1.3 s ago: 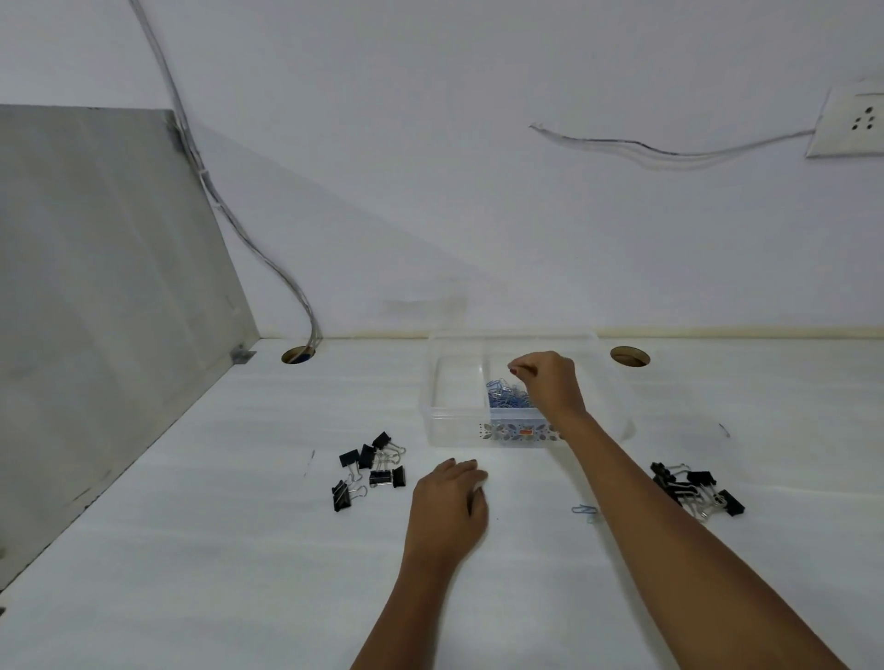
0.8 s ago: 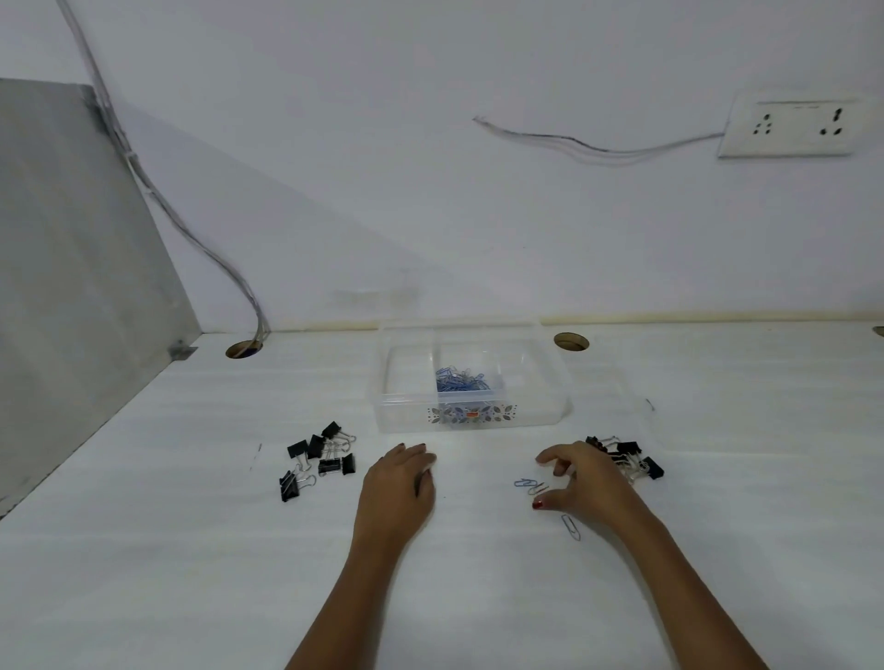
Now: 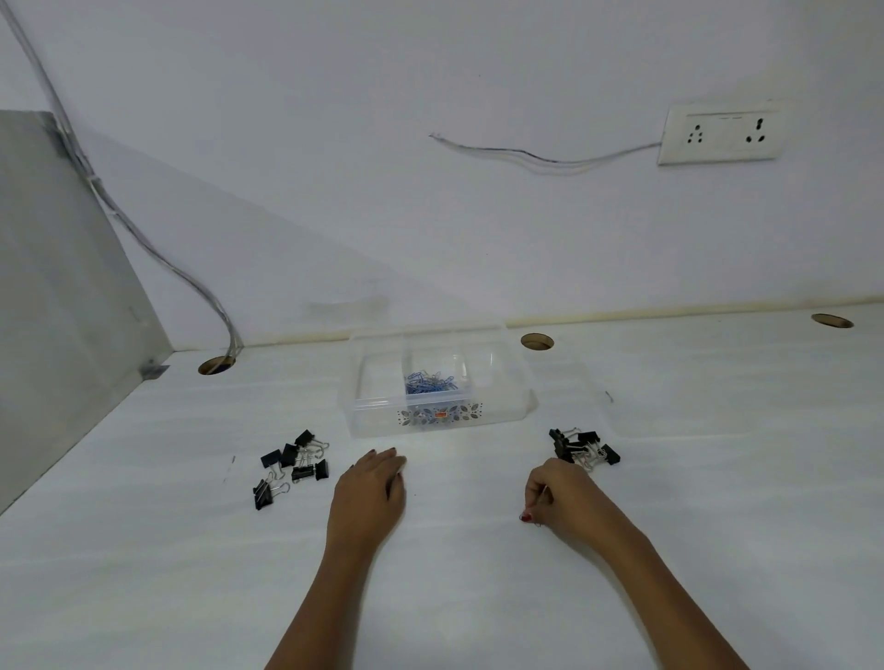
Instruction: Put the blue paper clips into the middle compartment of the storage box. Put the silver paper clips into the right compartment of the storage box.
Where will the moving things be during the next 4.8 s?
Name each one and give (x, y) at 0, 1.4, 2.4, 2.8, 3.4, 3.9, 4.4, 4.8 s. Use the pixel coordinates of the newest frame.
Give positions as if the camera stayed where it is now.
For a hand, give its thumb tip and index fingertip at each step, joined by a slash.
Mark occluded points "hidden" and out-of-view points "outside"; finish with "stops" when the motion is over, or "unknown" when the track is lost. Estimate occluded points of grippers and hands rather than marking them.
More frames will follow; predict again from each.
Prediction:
bunch of black binder clips: (583, 448) (582, 444) (491, 482) (491, 485) (476, 480) (556, 435) (485, 469) (502, 463)
left hand: (392, 477)/(401, 464) (390, 475)/(403, 468) (507, 497)/(500, 453) (451, 457)/(454, 427) (491, 485)/(475, 476) (439, 428)/(438, 433) (467, 483)/(438, 488) (454, 488)/(441, 478)
right hand: (525, 516)/(537, 513) (540, 420)/(535, 410) (508, 501)/(508, 466) (504, 494)/(500, 476) (537, 431)/(552, 411) (554, 407)/(539, 418) (467, 467)/(490, 456) (493, 444)/(511, 449)

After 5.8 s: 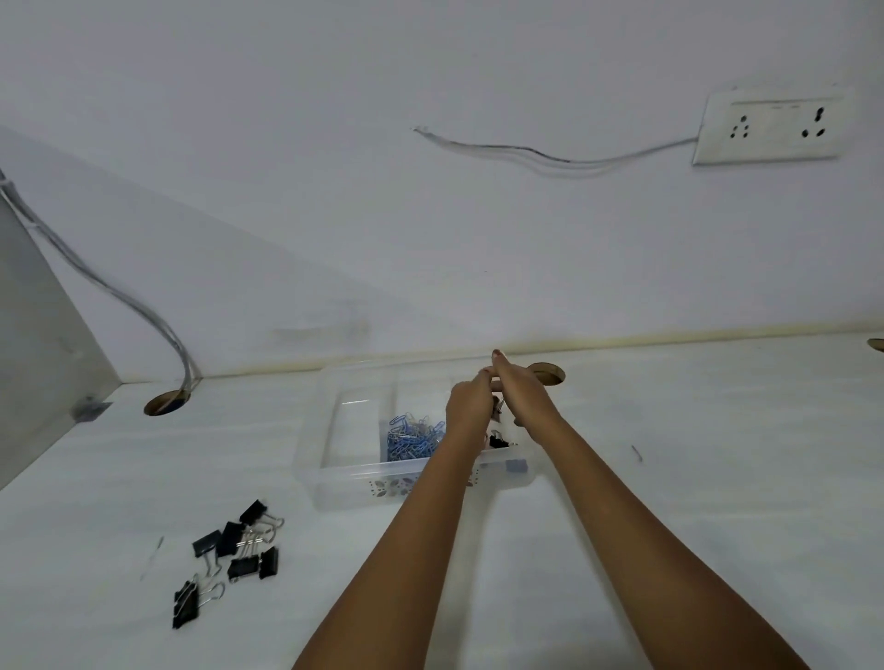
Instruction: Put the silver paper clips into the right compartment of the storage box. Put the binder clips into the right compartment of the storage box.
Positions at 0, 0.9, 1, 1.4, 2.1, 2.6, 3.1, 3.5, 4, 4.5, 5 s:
bunch of black binder clips: (497, 426) (492, 451) stops
bunch of black binder clips: (229, 557) (231, 549) (241, 547) (261, 554) (399, 579) (408, 570) (409, 579) (414, 581) (406, 569) (429, 566) (398, 597)
left hand: (489, 373)/(501, 386) (230, 554)/(186, 523) (233, 565)/(207, 519) (239, 558)/(251, 520) (364, 620)/(357, 586) (329, 539)/(338, 537) (356, 548)/(349, 553) (366, 565)/(360, 567) (340, 514)/(349, 545) (440, 546)/(408, 551) (383, 517)/(371, 540)
right hand: (495, 354)/(478, 376) (252, 587)/(246, 529) (237, 583)/(238, 513) (247, 569)/(235, 525) (417, 615)/(426, 575) (441, 598)/(439, 566) (440, 587)/(434, 557) (499, 526)/(479, 526) (423, 563)/(437, 547) (497, 504)/(486, 536) (380, 639)/(394, 592)

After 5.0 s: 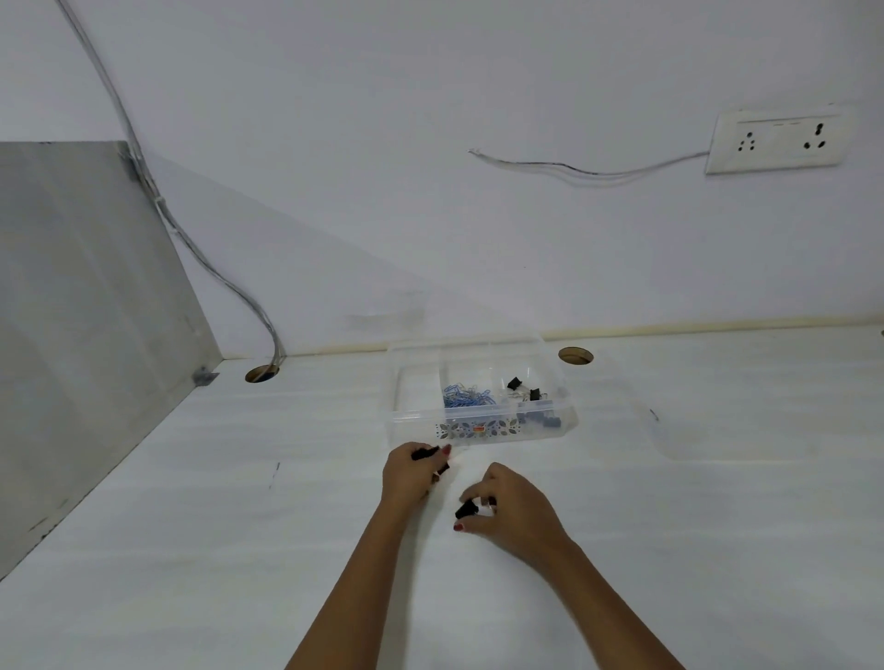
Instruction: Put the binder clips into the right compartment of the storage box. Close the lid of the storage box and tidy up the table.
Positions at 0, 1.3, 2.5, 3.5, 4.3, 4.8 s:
clear plastic storage box: (477, 395) (477, 395) (477, 395) (477, 395) (510, 476) (510, 475)
clear plastic lid: (738, 402) (738, 402) (526, 339) (490, 404) (508, 452) (509, 456)
bunch of black binder clips: (463, 500) (553, 417) (553, 417) (553, 417) hidden hidden
left hand: (449, 446)/(441, 462) (524, 394)/(510, 387) (450, 313)/(413, 304) (397, 393)/(392, 389) (404, 403)/(398, 435) (405, 384)/(404, 401)
right hand: (452, 524)/(459, 498) (610, 423)/(628, 408) (704, 295)/(680, 292) (587, 409)/(583, 422) (609, 395)/(604, 418) (588, 379)/(600, 394)

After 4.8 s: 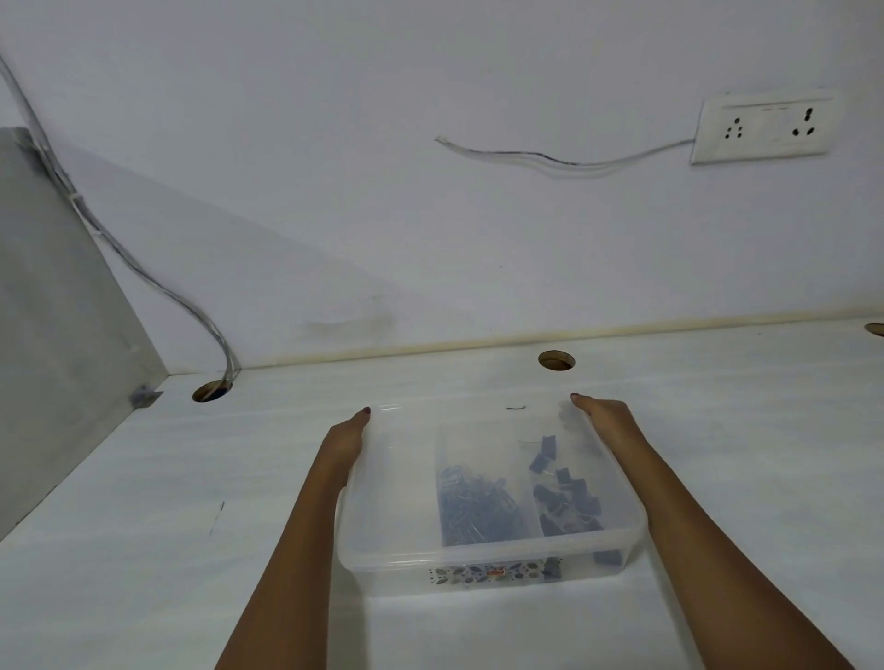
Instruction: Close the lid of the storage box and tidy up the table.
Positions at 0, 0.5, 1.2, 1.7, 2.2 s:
clear plastic storage box: (488, 507) (488, 515) (492, 510) (490, 470) (468, 369)
clear plastic lid: (488, 477) (485, 477) (488, 464) (489, 432) (470, 358)
left hand: (369, 405)/(369, 422) (360, 419)/(357, 471) (346, 452)/(353, 488) (425, 502)/(385, 442) (417, 404)/(391, 374)
right hand: (572, 393)/(584, 408) (586, 407)/(609, 457) (613, 444)/(631, 500) (557, 491)/(587, 436) (527, 396)/(545, 369)

